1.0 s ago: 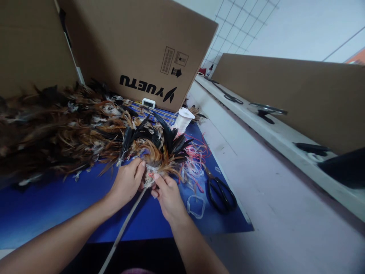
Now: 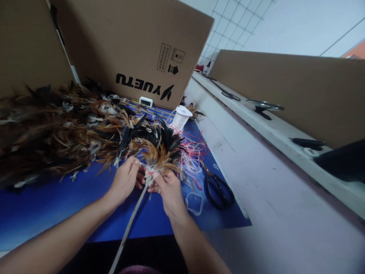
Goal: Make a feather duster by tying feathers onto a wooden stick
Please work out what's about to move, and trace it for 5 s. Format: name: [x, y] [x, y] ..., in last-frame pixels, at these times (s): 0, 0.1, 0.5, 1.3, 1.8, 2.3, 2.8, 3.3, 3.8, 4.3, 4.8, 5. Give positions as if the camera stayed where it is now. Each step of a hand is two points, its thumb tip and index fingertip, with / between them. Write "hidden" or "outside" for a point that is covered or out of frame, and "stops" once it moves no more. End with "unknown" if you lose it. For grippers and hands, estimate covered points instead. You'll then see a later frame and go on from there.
wooden stick with tied feathers: [148, 182] [149, 181] [148, 181] [148, 179] [152, 178] [156, 179] [156, 182] [156, 180] [146, 187] [142, 188] [146, 187] [145, 184]
left hand: [142, 162]/[141, 167] [141, 161]/[140, 167] [141, 160]/[140, 166] [136, 158]/[135, 162] [134, 159]/[133, 163] [137, 159]/[134, 160] [139, 160]/[133, 161] [146, 166]/[146, 169] [142, 177]/[141, 180] [124, 182]/[129, 184] [139, 172]/[141, 179] [145, 168]/[142, 176]
right hand: [154, 172]/[158, 174] [154, 171]/[159, 176] [157, 171]/[158, 176] [167, 169]/[167, 174] [169, 170]/[168, 176] [174, 164]/[173, 170] [171, 165]/[173, 172] [160, 162]/[163, 164] [151, 171]/[152, 171] [149, 173]/[149, 172] [149, 172]/[149, 172] [152, 170]/[152, 169]

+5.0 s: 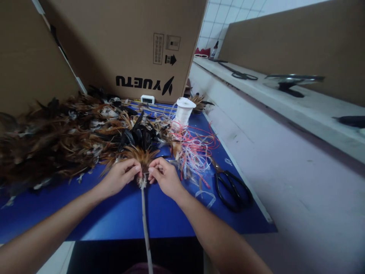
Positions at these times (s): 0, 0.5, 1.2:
left hand: [140, 168]/[140, 176] [145, 175]/[144, 175] [141, 173]/[141, 177]
right hand: [149, 169]/[149, 168] [148, 169]/[152, 166] [148, 171]/[140, 170]

